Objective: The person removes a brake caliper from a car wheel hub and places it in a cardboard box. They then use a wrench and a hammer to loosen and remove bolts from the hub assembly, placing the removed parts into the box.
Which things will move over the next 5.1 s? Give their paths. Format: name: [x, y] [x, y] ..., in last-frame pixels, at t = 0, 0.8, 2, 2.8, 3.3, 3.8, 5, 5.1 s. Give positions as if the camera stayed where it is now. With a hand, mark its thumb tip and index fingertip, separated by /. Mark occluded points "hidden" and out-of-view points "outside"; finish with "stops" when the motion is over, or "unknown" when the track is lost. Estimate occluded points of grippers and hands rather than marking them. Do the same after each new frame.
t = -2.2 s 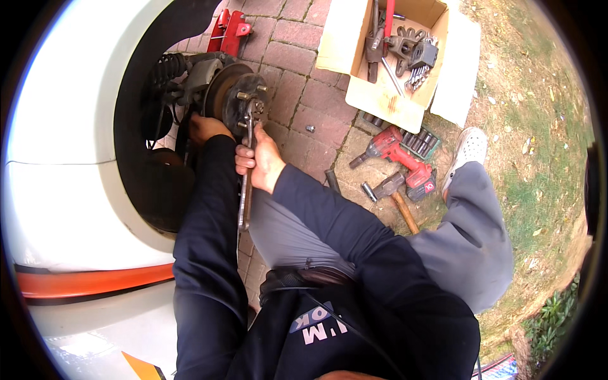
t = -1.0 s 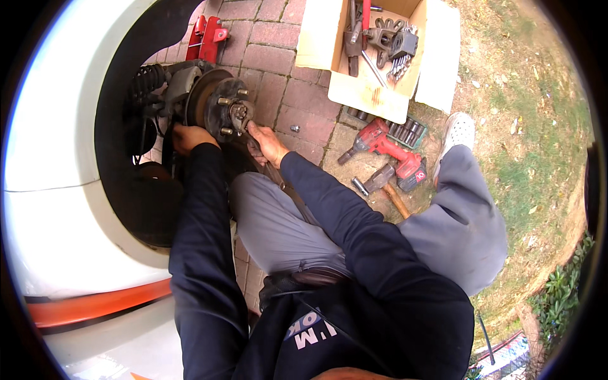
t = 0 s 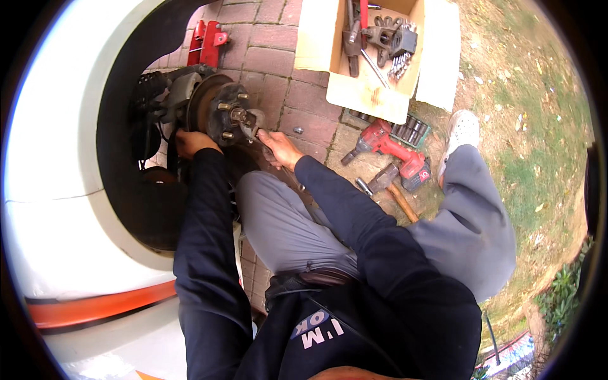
large adjustable wrench: [273, 152] [242, 173] [262, 162] [273, 137] [266, 139] [268, 149] [284, 128] [283, 128]
left hand: [179, 135]/[183, 132] [179, 135]/[183, 132] [175, 127]/[178, 129] [171, 125]/[177, 127] [172, 125]/[177, 127] [173, 122]/[182, 125] [175, 116]/[177, 122] [183, 115]/[175, 123]
right hand: [259, 129]/[263, 149] [245, 134]/[238, 153] [251, 127]/[255, 154] [258, 126]/[264, 142] [251, 124]/[261, 140] [264, 167]/[266, 169] [287, 141]/[304, 127] [287, 140]/[303, 127]

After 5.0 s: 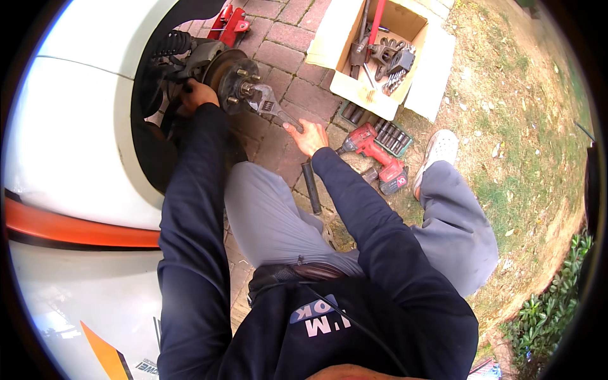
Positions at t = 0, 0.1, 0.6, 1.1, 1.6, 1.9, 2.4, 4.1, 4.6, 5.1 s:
large adjustable wrench: [283, 116] [282, 117] [276, 113] [263, 124] [264, 122] [266, 124] [269, 117] [284, 112] [282, 113] [275, 122]
L-shaped steel lug wrench: hidden hidden hidden hidden hidden hidden hidden [266, 88] [266, 56] [242, 65]
left hand: [190, 78]/[188, 86] [198, 78]/[187, 85] [240, 79]/[243, 58] [250, 75]/[249, 69] [247, 111]/[235, 100] [281, 150]/[272, 134] [293, 134]/[286, 134] [291, 122]/[288, 133] [292, 124]/[287, 135] [291, 133]/[290, 144]
right hand: [284, 127]/[300, 121] [284, 127]/[299, 121] [275, 119]/[286, 117] [262, 134]/[268, 131] [262, 131]/[267, 128] [265, 132]/[277, 132] [268, 130]/[282, 123] [250, 81]/[254, 81] [277, 14]/[276, 25] [249, 23]/[231, 37]

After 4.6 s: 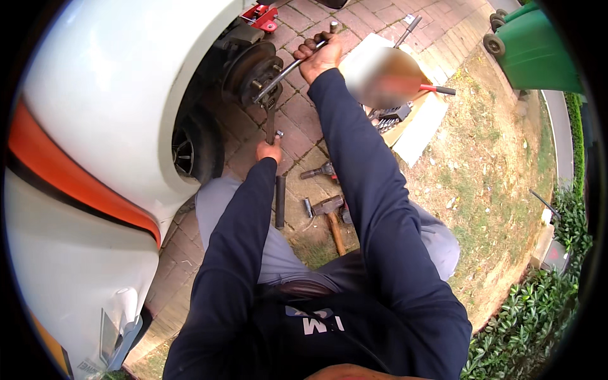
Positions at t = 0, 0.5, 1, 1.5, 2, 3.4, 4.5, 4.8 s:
large adjustable wrench: [271, 122] [261, 129] [266, 131] [267, 134] [261, 138] [256, 136] [234, 159] [227, 159]
L-shaped steel lug wrench: [295, 64] [274, 61] [277, 63] [278, 63] [276, 62] [262, 62] [275, 61] [274, 63]
left hand: [278, 135]/[267, 145] [273, 144]/[267, 154] [276, 143]/[274, 157] [280, 145]/[274, 157] [275, 153]/[269, 169] [272, 151]/[270, 166] [248, 168]/[247, 182] [234, 167]/[233, 184]
right hand: [325, 31]/[319, 41] [299, 27]/[277, 32] [304, 21]/[298, 32] [308, 21]/[303, 33] [305, 19]/[299, 32] [292, 14]/[280, 15] [290, 23]/[276, 25] [294, 26]/[279, 30]

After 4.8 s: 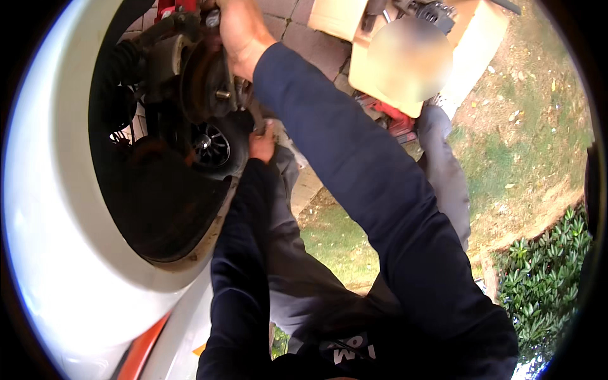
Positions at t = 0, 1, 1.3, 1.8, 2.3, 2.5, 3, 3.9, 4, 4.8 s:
large adjustable wrench: [256, 112] [270, 122] [270, 124] [267, 127] [266, 128] [266, 129] [266, 131] [266, 132] [263, 134] [267, 138]
L-shaped steel lug wrench: [228, 59] [236, 56] [234, 56] [235, 52] [235, 51] [234, 52] [235, 50] [235, 50] [233, 51] [221, 48]
left hand: [265, 119]/[272, 130] [277, 132]/[285, 140] [284, 134]/[286, 146] [283, 137]/[282, 150] [283, 141]/[279, 153] [281, 144]/[275, 156] [284, 147]/[273, 160] [284, 149]/[277, 165] [285, 151]/[277, 165] [281, 147]/[283, 159]
right hand: outside/[202, 12] outside/[220, 1] outside outside/[224, 3] outside/[222, 4] outside/[221, 4] outside/[221, 3] outside/[222, 6] outside/[222, 6] [222, 8]/[212, 27]

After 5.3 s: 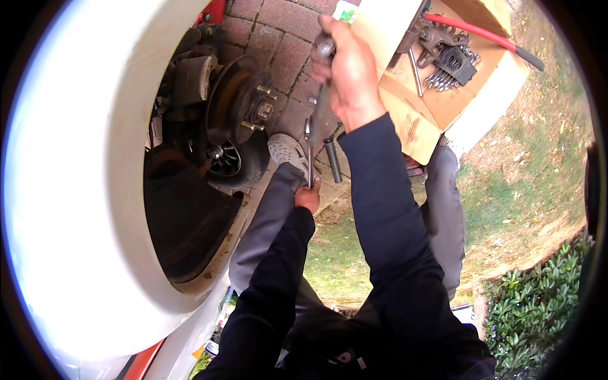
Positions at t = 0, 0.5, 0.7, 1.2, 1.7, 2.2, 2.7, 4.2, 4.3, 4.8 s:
large adjustable wrench: [310, 157] [330, 162] [325, 160] [330, 150] [339, 162] stops
L-shaped steel lug wrench: [322, 90] [333, 114] [346, 111] [354, 105] [362, 100] [370, 95] stops
left hand: [317, 179]/[315, 193] [336, 183]/[329, 202] [335, 181]/[329, 198] [344, 174]/[343, 175] [338, 206]/[337, 204] [310, 198]/[306, 194] [286, 129]/[283, 125] [242, 124]/[228, 120] [248, 122]/[236, 120] [248, 119]/[254, 102]
right hand: [324, 24]/[313, 44] [322, 102]/[338, 108] [335, 105]/[345, 105] [349, 131]/[352, 123] [401, 193]/[399, 187] [381, 165]/[380, 160] [325, 136]/[336, 111] [299, 98]/[299, 92] [302, 97]/[301, 93] [280, 85]/[282, 77]

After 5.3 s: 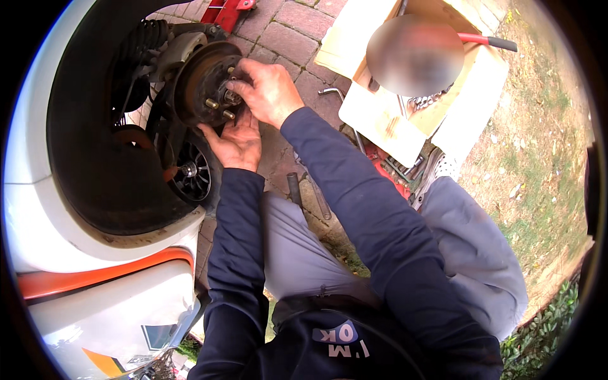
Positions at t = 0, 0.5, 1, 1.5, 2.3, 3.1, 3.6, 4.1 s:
wooden-handled hammer: [359, 222] [359, 222] [359, 222] [359, 222] [359, 222] [359, 222] [361, 218] [293, 182]
thin metal cotter pin: hidden hidden hidden [222, 95] [241, 112] [248, 152] [288, 165] [300, 154]
left hand: [196, 124]/[232, 102] [198, 117]/[233, 100] [221, 125]/[222, 121] [225, 103]/[206, 90] [243, 119]/[233, 115] [254, 156]/[254, 153] [290, 168]/[289, 164] [303, 157]/[300, 153]
right hand: [233, 86]/[238, 76] [229, 92]/[233, 78] [232, 91]/[235, 74] [216, 78]/[221, 62] [243, 109]/[253, 111] [348, 171]/[355, 167] [368, 223]/[380, 216] [313, 176]/[328, 174]

